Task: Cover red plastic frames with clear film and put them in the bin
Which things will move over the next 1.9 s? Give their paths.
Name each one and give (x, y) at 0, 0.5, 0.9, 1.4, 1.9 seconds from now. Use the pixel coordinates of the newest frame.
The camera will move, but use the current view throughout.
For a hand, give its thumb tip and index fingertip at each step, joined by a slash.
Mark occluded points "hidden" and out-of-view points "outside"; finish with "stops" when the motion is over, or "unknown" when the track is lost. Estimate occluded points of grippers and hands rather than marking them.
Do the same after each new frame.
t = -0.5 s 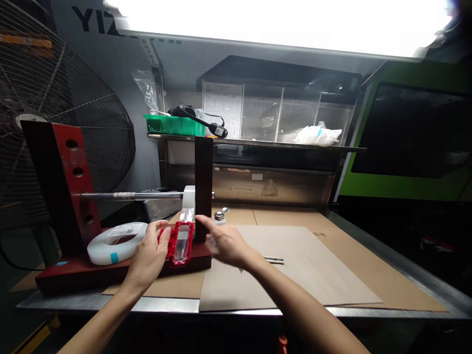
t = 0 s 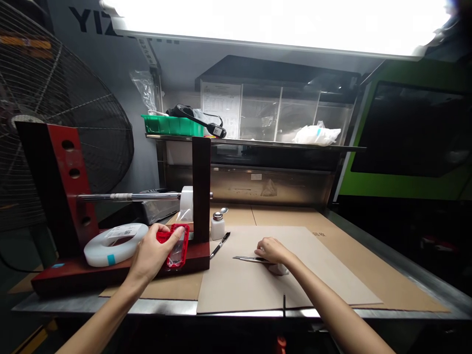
red plastic frame: (176, 246) (174, 246) (176, 247) (175, 249) (169, 259)
white wiping cloth: (278, 268) (279, 270) (280, 272) (281, 276) (282, 279)
metal utility knife: (255, 260) (250, 250) (199, 220) (190, 224) (249, 254)
left hand: (183, 228)/(170, 235) (182, 226)/(169, 236) (181, 227)/(169, 237) (180, 228)/(170, 239) (174, 233)/(165, 248)
right hand: (256, 254)/(260, 253) (251, 255)/(252, 250) (210, 221)/(208, 223) (209, 223)/(203, 226) (254, 256)/(252, 255)

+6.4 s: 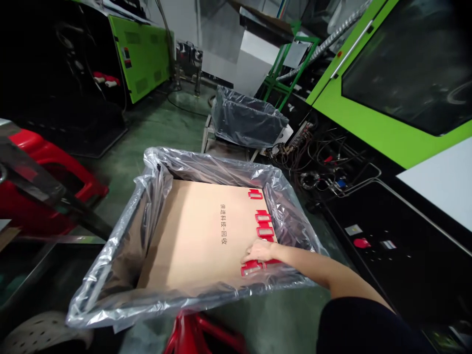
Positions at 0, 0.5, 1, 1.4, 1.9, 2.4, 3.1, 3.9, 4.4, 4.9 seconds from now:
red plastic frame: (252, 266) outside hidden hidden hidden hidden hidden hidden hidden hidden

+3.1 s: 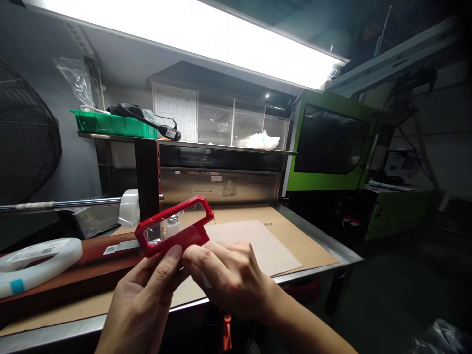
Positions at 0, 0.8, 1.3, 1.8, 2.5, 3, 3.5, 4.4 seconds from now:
red plastic frame: (176, 227) (177, 225) (181, 226) (187, 228) (197, 134) (209, 14) outside (166, 95)
white wiping cloth: (241, 244) (242, 248) (250, 252) (247, 263) (212, 230) (224, 166) (231, 160) (235, 166)
right hand: (190, 263)/(186, 260) (220, 193)/(211, 206) (215, 200)/(207, 215) (215, 200)/(213, 212) (202, 156)/(206, 163) (203, 69)/(225, 102) (215, 58)/(231, 93) (228, 151)/(212, 86)

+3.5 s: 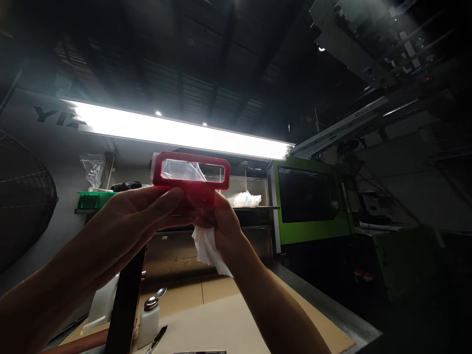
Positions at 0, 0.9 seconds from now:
red plastic frame: (192, 177) (171, 212)
left hand: (191, 191)/(200, 188) (164, 224)/(170, 221)
right hand: (199, 190)/(209, 204) (207, 239)/(198, 203)

